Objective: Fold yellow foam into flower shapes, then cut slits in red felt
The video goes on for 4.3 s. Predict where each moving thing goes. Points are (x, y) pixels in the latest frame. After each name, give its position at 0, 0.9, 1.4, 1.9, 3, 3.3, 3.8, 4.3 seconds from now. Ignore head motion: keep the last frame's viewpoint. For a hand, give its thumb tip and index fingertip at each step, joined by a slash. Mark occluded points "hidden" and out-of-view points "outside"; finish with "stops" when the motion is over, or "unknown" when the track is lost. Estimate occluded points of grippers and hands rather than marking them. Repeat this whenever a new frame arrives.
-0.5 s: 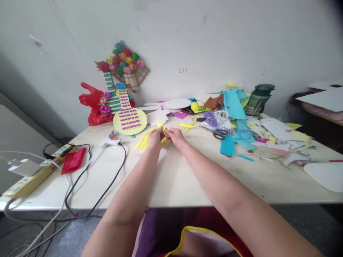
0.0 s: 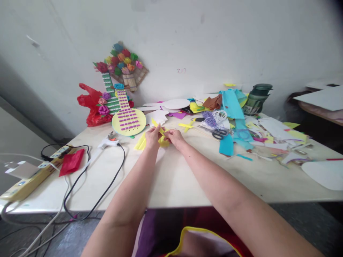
small folded yellow petal: (159, 128) (157, 131) (162, 127) (175, 127) stops
yellow crepe sheet: (163, 142) (163, 142) (163, 142) (163, 142) (162, 137) (166, 133) (166, 136) (165, 137)
left hand: (161, 124)/(161, 128) (152, 124)/(152, 127) (147, 125)/(146, 127) (149, 128)/(148, 130) (150, 131)/(150, 129) (162, 131)/(164, 130) (146, 122)/(151, 123) (153, 124)/(160, 129)
right hand: (163, 133)/(164, 136) (164, 134)/(162, 131) (169, 131)/(167, 129) (178, 132)/(176, 130) (170, 132)/(169, 134) (171, 122)/(167, 128) (171, 129)/(172, 127) (171, 129)/(169, 126)

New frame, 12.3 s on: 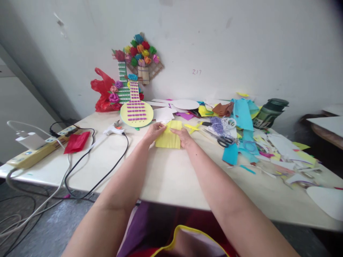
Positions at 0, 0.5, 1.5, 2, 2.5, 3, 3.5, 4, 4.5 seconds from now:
right hand: (170, 128)/(169, 126) (168, 133)/(170, 129) (167, 136)/(168, 133) (167, 135)/(168, 133) (167, 136)/(168, 133) (168, 134)/(169, 131) (168, 134)/(168, 131) (167, 134)/(168, 131) (170, 130)/(170, 132)

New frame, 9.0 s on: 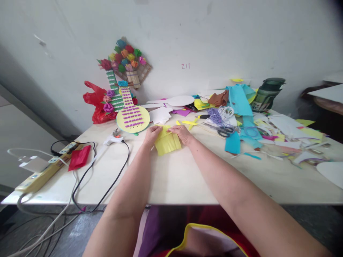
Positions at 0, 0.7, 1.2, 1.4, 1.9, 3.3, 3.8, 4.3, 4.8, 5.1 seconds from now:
yellow crepe sheet: (167, 141) (168, 143) (169, 143) (169, 143) (168, 142) (168, 142) (167, 140) (161, 131) (164, 131) (166, 132)
left hand: (163, 128)/(162, 131) (165, 129)/(160, 134) (166, 129)/(162, 133) (166, 129)/(163, 134) (166, 129)/(161, 133) (164, 125)/(159, 133) (161, 123)/(157, 132) (143, 122)/(147, 130) (151, 120)/(152, 126) (158, 122)/(157, 130)
right hand: (169, 130)/(168, 132) (168, 132)/(168, 133) (167, 130)/(172, 133) (168, 130)/(172, 134) (168, 130)/(172, 134) (168, 129)/(171, 132) (169, 127)/(171, 131) (163, 129)/(162, 130) (163, 133)/(164, 129) (166, 135)/(167, 131)

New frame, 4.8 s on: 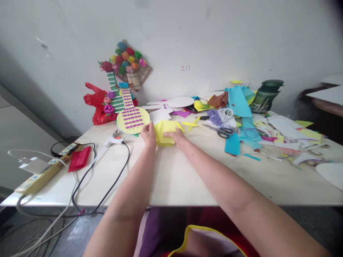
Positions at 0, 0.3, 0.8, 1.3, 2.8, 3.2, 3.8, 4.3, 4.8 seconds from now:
yellow crepe sheet: (165, 132) (166, 133) (167, 134) (166, 134) (164, 135) (166, 137) (169, 138) stops
left hand: (151, 122)/(152, 127) (158, 123)/(157, 131) (159, 125)/(155, 133) (157, 125)/(156, 131) (156, 126)/(156, 131) (159, 127)/(157, 132) (163, 127)/(161, 132) (166, 128)/(163, 132) (166, 129)/(163, 132)

